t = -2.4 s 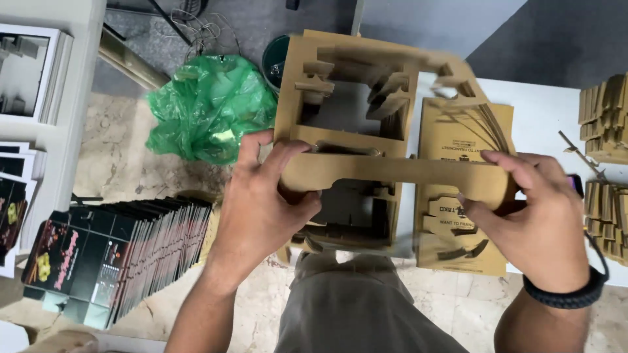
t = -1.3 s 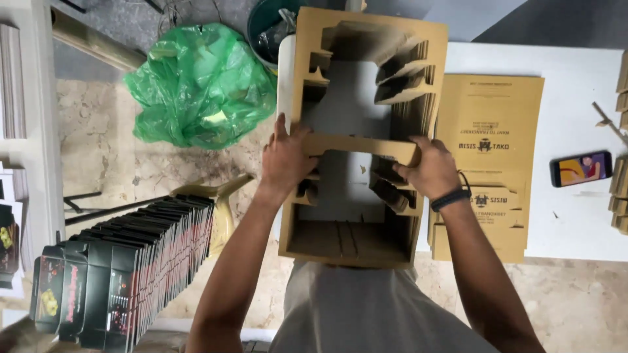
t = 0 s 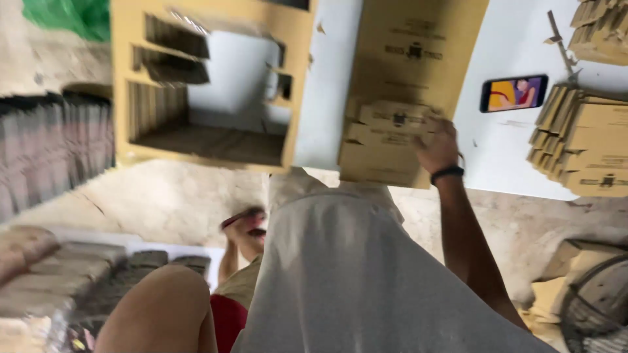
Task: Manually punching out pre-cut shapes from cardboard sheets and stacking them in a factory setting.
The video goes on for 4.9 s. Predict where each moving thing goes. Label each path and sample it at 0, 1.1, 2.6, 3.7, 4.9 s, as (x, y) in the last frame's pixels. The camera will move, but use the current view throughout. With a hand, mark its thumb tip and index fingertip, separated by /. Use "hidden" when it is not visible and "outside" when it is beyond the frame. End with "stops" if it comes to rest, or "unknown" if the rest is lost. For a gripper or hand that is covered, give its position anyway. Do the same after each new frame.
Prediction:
bunch of punched-out cardboard box blanks: (388, 142) (397, 159) (611, 160) stops
bunch of printed pre-cut cardboard sheets: (410, 69) (410, 69) (410, 69) (406, 84) (413, 83)
left hand: (211, 141)/(204, 108) (241, 224)/(234, 205) (358, 175)/(343, 159) (343, 175)/(335, 161) (349, 158)/(343, 151)
right hand: (415, 141)/(426, 125) (405, 135)/(404, 123) (509, 128)/(521, 103) (435, 173)/(438, 156) (446, 165)/(443, 156)

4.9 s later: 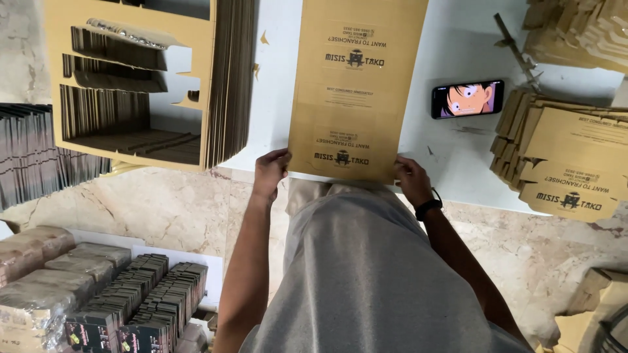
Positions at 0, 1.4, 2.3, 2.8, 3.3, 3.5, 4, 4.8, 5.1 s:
left hand: (291, 156)/(290, 150) (290, 156)/(289, 150) (292, 157)/(287, 151) (301, 147)/(291, 148) (297, 154)/(294, 150) (298, 153)/(294, 150) (295, 140)/(287, 144) (298, 149)/(292, 144) (296, 151)/(289, 144)
right hand: (399, 167)/(399, 158) (390, 164)/(398, 145) (422, 242)/(419, 210) outside/(389, 348) (389, 195)/(396, 148) (394, 174)/(400, 143) (382, 169)/(394, 161) (387, 170)/(389, 162) (385, 168)/(388, 162)

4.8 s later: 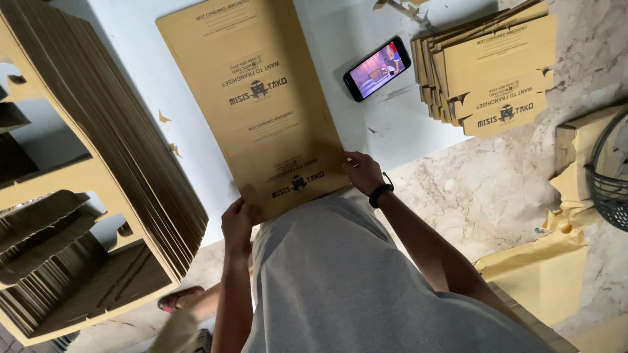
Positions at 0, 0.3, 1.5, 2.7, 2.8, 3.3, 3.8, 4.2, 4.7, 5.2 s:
bunch of printed pre-cut cardboard sheets: (267, 111) (267, 111) (266, 111) (269, 108) (264, 94) (259, 82) (256, 84) (263, 121) (268, 117) (264, 114)
left hand: (255, 200)/(248, 194) (254, 202)/(245, 196) (250, 203)/(243, 195) (228, 154)/(195, 133) (227, 140)/(211, 128) (217, 110)/(218, 120) (219, 136)/(212, 141) (206, 163)/(212, 150) (250, 179)/(248, 176) (270, 209)/(246, 184)
right hand: (344, 167)/(343, 156) (341, 167)/(342, 157) (347, 162)/(343, 154) (323, 94)/(323, 94) (325, 88)/(326, 93) (310, 77)/(319, 88) (326, 95)/(331, 90) (350, 102)/(327, 108) (337, 158)/(347, 136) (343, 184)/(334, 154)

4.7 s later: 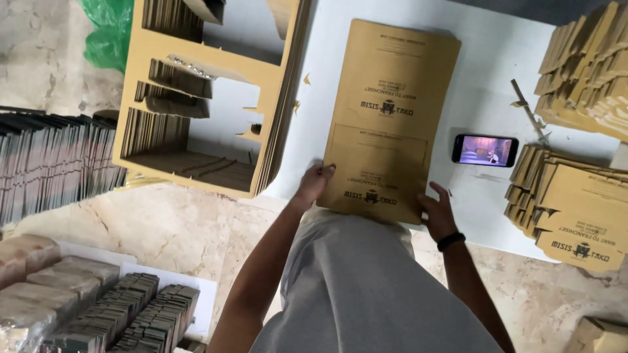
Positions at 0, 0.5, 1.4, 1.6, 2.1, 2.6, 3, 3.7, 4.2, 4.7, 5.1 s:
left hand: (340, 163)/(332, 162) (337, 197)/(330, 165) (334, 163)/(328, 168) (337, 162)/(329, 170) (332, 161)/(325, 163) (330, 165)/(325, 165) (331, 165)/(325, 164) (331, 180)/(322, 185) (346, 175)/(333, 180) (342, 170)/(330, 170) (340, 177)/(329, 172)
right hand: (417, 193)/(431, 183) (402, 219)/(411, 190) (335, 151)/(341, 160) (339, 151)/(342, 158) (385, 162)/(385, 176) (335, 169)/(346, 180) (337, 165)/(345, 172) (337, 191)/(349, 196) (349, 184)/(352, 191) (343, 176)/(352, 187) (345, 176)/(349, 182)

